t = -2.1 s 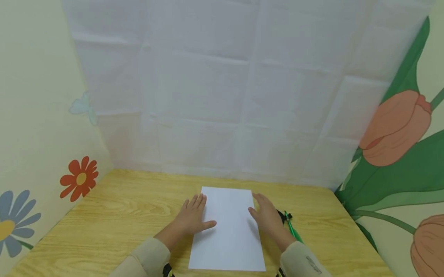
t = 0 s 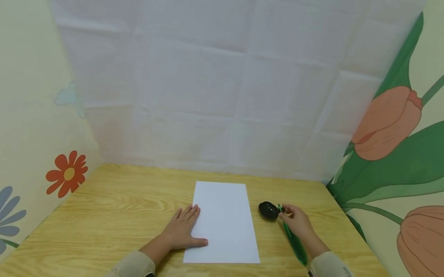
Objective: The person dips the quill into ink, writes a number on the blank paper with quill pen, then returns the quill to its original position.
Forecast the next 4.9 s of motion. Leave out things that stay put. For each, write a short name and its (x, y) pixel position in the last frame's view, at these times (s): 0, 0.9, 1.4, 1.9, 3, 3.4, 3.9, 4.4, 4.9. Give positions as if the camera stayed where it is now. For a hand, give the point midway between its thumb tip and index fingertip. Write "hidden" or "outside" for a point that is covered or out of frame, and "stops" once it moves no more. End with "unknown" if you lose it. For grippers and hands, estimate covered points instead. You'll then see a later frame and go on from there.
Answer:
green feather quill pen: (291, 237) (290, 236) (291, 236) (288, 233) (268, 228) (269, 229) (271, 222) (292, 207) (292, 209)
right hand: (274, 210) (274, 214) (274, 215) (272, 211) (264, 205) stops

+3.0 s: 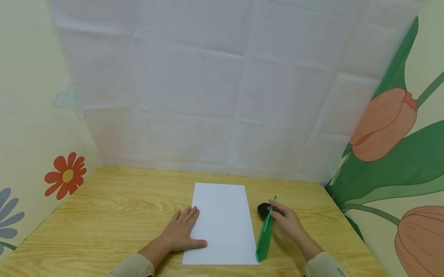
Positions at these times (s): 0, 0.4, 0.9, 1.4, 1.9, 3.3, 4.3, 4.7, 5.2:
green feather quill pen: (266, 229) (267, 230) (269, 222) (290, 208) (291, 210) (290, 211) (279, 209) (266, 205) (256, 200)
right hand: (263, 206) (263, 207) (264, 206) (263, 203) (261, 205) (264, 213) (249, 203) (237, 200) (229, 197)

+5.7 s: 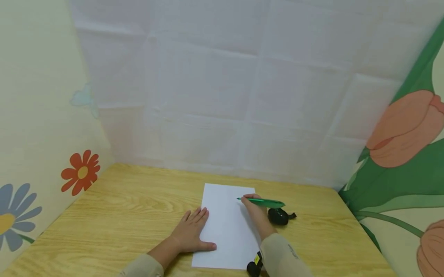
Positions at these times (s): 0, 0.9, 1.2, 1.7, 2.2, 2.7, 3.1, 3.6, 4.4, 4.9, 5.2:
green feather quill pen: (262, 202) (257, 201) (256, 201) (255, 202) (255, 201) (254, 202) (252, 202) stops
right hand: (235, 198) (232, 200) (231, 201) (231, 201) (230, 201) (229, 201) (228, 202) (227, 202) (225, 203) stops

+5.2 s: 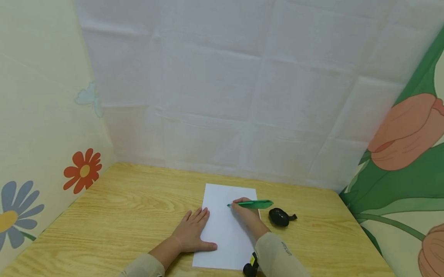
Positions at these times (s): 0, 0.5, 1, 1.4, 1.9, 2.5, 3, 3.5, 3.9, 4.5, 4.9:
right hand: (225, 205) (224, 206) (223, 207) (223, 208) (223, 209) (222, 211) (222, 212) (222, 214) (222, 215) stops

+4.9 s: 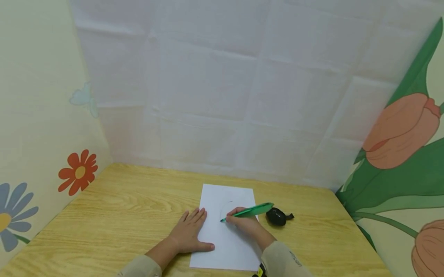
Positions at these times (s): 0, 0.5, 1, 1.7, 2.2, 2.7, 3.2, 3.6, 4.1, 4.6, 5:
green feather quill pen: (248, 212) (248, 213) (249, 214) (249, 216) (250, 216) (251, 217) (251, 218) (252, 219) stops
right hand: (219, 218) (219, 220) (219, 221) (220, 223) (220, 224) (220, 225) (221, 227) (221, 228) stops

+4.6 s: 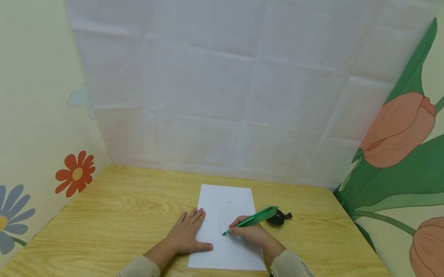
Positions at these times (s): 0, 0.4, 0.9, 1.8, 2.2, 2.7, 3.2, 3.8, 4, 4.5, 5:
green feather quill pen: (252, 220) (253, 221) (254, 220) (257, 221) (258, 221) (259, 221) (262, 220) (263, 220) stops
right hand: (221, 230) (222, 230) (224, 231) (226, 232) (228, 231) (230, 231) (233, 230) (235, 229) (235, 228) (236, 226) (236, 224)

